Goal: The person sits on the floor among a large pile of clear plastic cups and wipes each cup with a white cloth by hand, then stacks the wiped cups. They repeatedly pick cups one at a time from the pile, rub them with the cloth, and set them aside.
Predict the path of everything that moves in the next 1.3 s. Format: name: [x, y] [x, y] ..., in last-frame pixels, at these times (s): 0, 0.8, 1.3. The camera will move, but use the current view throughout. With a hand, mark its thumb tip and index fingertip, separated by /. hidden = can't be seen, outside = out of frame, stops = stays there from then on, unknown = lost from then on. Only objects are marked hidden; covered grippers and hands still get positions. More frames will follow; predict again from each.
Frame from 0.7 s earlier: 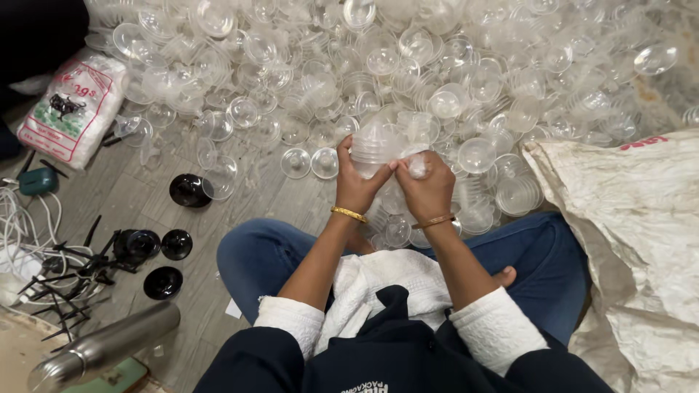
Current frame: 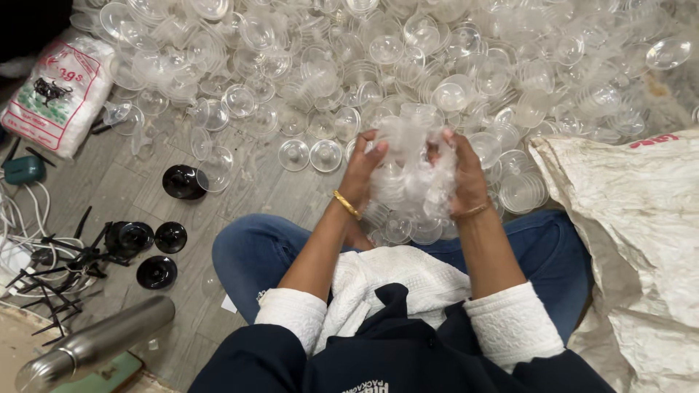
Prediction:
stack of clear plastic cups: [395, 158] [330, 105] [323, 72]
thin translucent white cloth: [424, 175] [419, 156] [407, 162]
left hand: [379, 145]/[384, 130] [350, 131]/[351, 126] [371, 141]/[379, 135]
right hand: [442, 136]/[434, 138] [438, 146]/[445, 145] [426, 147]/[433, 139]

